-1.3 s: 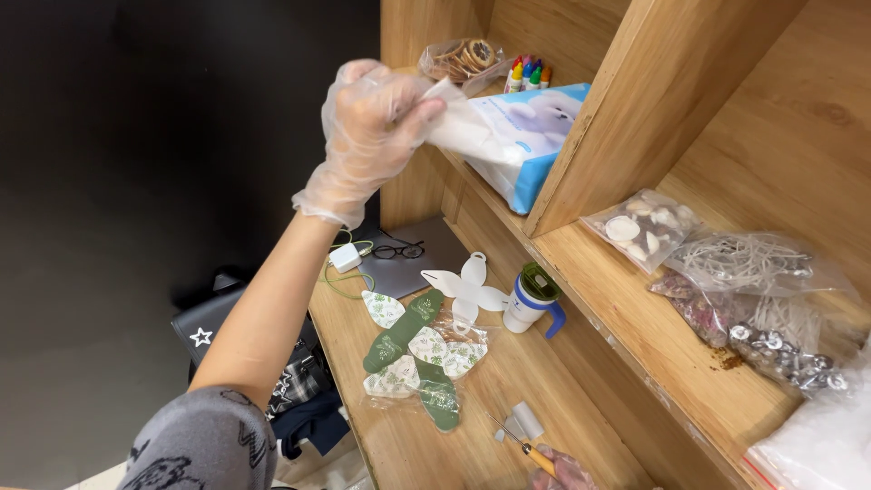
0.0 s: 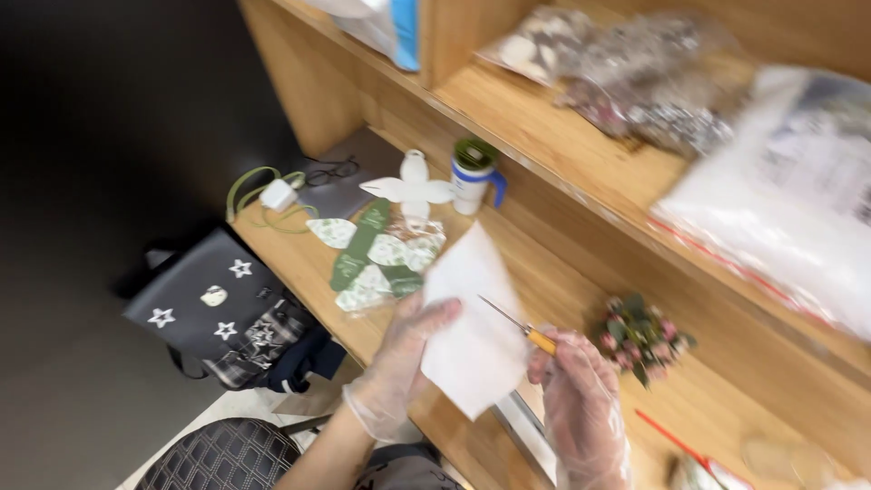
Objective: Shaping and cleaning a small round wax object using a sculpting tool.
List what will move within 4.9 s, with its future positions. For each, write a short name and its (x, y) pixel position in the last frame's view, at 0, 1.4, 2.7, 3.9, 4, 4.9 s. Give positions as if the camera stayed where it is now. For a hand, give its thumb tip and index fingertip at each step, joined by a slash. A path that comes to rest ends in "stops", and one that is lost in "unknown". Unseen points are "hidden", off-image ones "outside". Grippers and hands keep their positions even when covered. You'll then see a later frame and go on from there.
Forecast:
white paper tissue: (474, 321) (672, 372) (673, 341) hidden hidden hidden
wooden-handled awl: (531, 333) outside (653, 456) stops
left hand: (458, 312)/(465, 293) (658, 361)/(669, 347) (663, 306)/(655, 266) outside outside unknown
right hand: (567, 352)/(552, 339) outside outside unknown

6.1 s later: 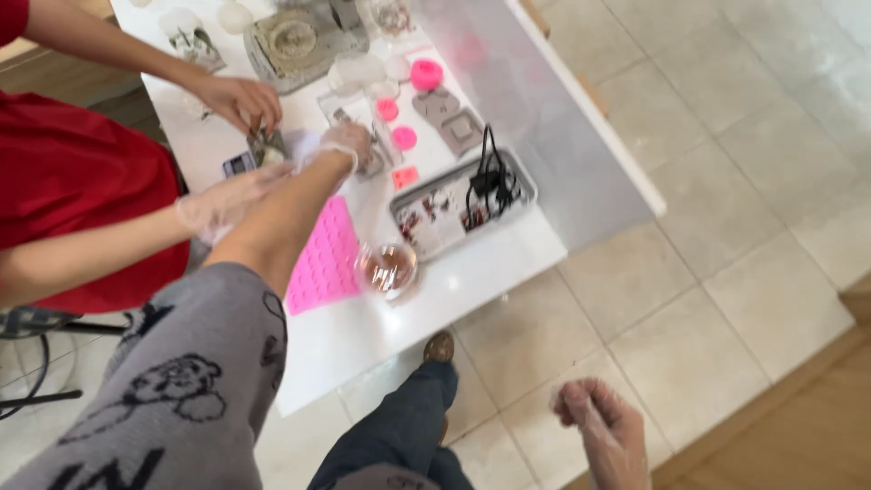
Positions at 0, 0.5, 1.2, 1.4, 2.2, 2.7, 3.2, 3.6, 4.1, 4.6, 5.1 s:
yellow sculpting tool with white tips: hidden hidden (384, 387) outside outside outside outside outside outside outside outside
left hand: (362, 144)/(367, 150) (362, 147)/(357, 149) (396, 410)/(392, 407) outside outside outside (66, 306)/(85, 307) (4, 272)/(28, 269) outside/(7, 53) (110, 88)/(102, 61) (87, 73)/(88, 51)
right hand: (564, 387)/(553, 406) (570, 328)/(562, 347) (460, 343)/(436, 293) (320, 463)/(272, 456) outside outside outside outside outside/(0, 83) (51, 63)/(63, 62) (94, 46)/(99, 46)

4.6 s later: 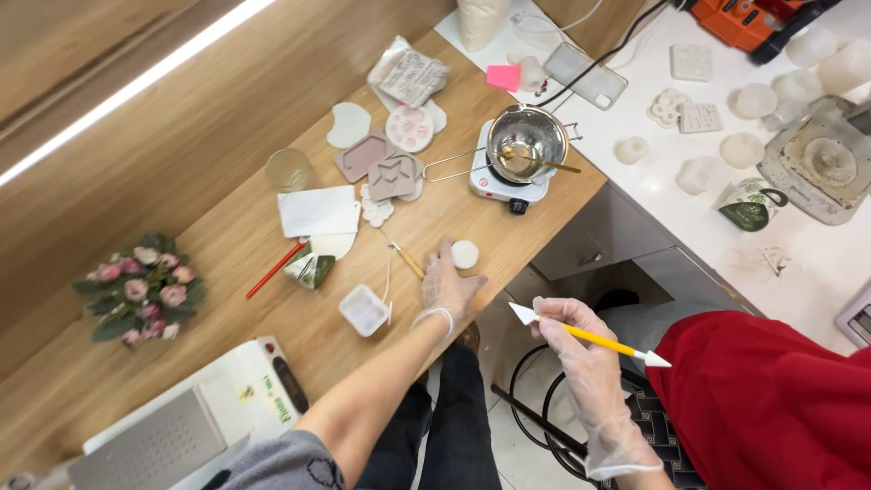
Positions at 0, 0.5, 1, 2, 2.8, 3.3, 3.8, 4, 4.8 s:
yellow sculpting tool with white tips: (591, 336) (582, 280) (584, 206) (568, 188) (566, 189) (564, 194) (563, 196) (562, 196) (576, 198)
small round white wax-filled mold: (464, 255) (462, 256) (484, 155) (481, 137) (479, 139) (483, 140) (481, 146) (481, 149) (476, 156)
left hand: (480, 283)/(450, 242) (473, 280)/(457, 244) (484, 211)/(498, 156) (496, 194)/(504, 151) (493, 195)/(503, 153) (495, 196)/(505, 156) (492, 201)/(502, 159) (489, 202)/(502, 164) (498, 199)/(500, 161)
right hand: (545, 328)/(537, 312) (553, 271)/(544, 262) (546, 196)/(546, 187) (534, 180)/(536, 172) (531, 183)/(533, 174) (527, 184)/(528, 174) (526, 188)/(529, 178) (527, 187)/(527, 178) (540, 182)/(544, 177)

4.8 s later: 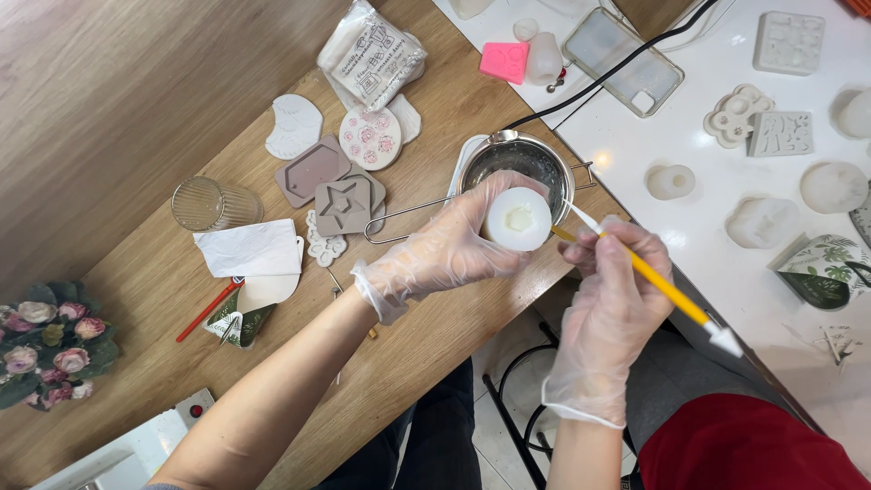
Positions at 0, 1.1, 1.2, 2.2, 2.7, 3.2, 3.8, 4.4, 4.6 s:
yellow sculpting tool with white tips: (655, 278) (642, 246) (640, 246) (645, 244) (639, 239) (634, 235) (639, 214) (650, 220) (650, 237)
small round white wax-filled mold: (519, 219) (511, 222) (510, 227) (516, 231) (514, 231) (517, 229) (481, 207) (484, 209) (491, 214)
left hand: (535, 258)/(547, 189) (496, 260)/(538, 196) (495, 265)/(542, 202) (493, 268)/(539, 210) (494, 268)/(539, 211) (493, 268)/(538, 209) (486, 246)/(493, 182) (490, 245)/(494, 185) (495, 252)/(502, 186)
right hand: (603, 236)/(611, 228) (599, 237)/(603, 229) (599, 237)/(604, 229) (606, 239)/(610, 233) (600, 237)/(605, 230) (605, 227)/(611, 221) (603, 209)/(604, 208) (617, 209)/(616, 206) (624, 225)/(627, 214)

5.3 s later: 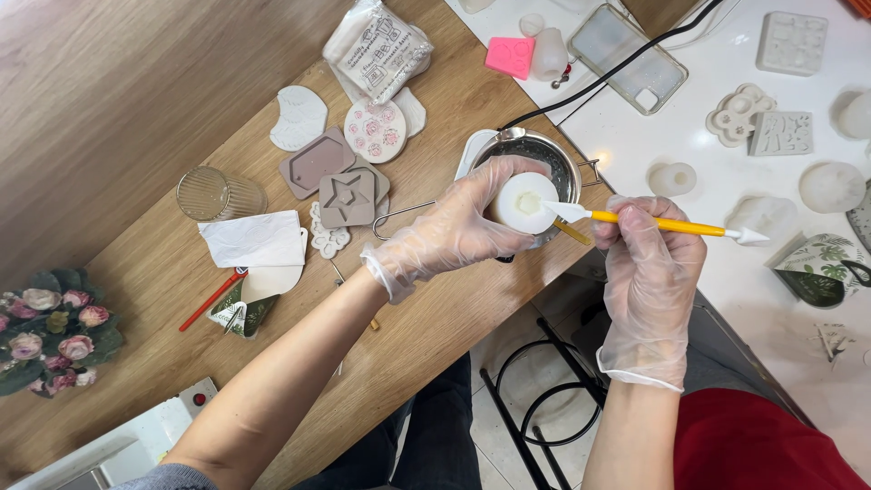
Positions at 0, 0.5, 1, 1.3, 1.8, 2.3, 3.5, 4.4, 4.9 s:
yellow sculpting tool with white tips: (656, 223) (649, 225) (641, 226) (641, 226) (642, 230) (639, 234) (607, 179) (674, 189) (693, 198)
small round white wax-filled mold: (527, 203) (535, 192) (543, 184) (548, 182) (555, 180) (541, 183) (557, 205) (497, 179) (509, 243)
left hand: (534, 248)/(545, 175) (542, 242)/(547, 163) (559, 232)/(550, 157) (564, 229)/(552, 156) (571, 227)/(553, 155) (556, 224)/(541, 155) (549, 244)/(561, 164) (494, 224)/(505, 153) (502, 279)/(517, 215)
right hand: (626, 209)/(628, 217) (631, 210)/(632, 217) (632, 210)/(626, 213) (635, 211)/(628, 211) (643, 215)/(637, 216) (598, 208)/(604, 190) (550, 185)/(556, 167) (659, 174)/(655, 174) (696, 189)/(697, 181)

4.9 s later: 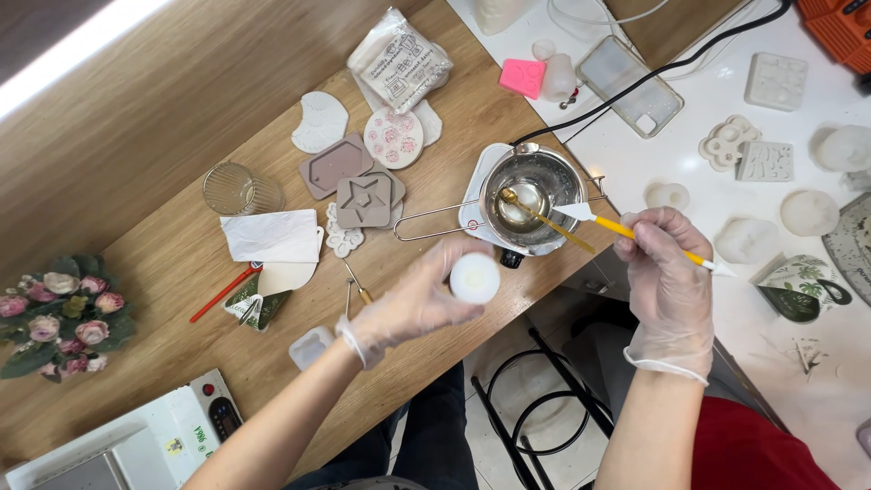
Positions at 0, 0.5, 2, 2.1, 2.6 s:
yellow sculpting tool with white tips: (642, 238) (651, 248) (671, 246) (674, 253) (586, 326)
small round white wax-filled mold: (475, 279) (460, 283) (461, 316) stops
left hand: (475, 314)/(488, 254) (468, 304)/(463, 264) (524, 198)/(523, 195) (523, 192)/(532, 194) (458, 292)/(455, 268)
right hand: (644, 230)/(644, 224) (651, 236)/(654, 233) (659, 238)/(671, 236) (665, 246)/(674, 242) (570, 333)/(563, 317)

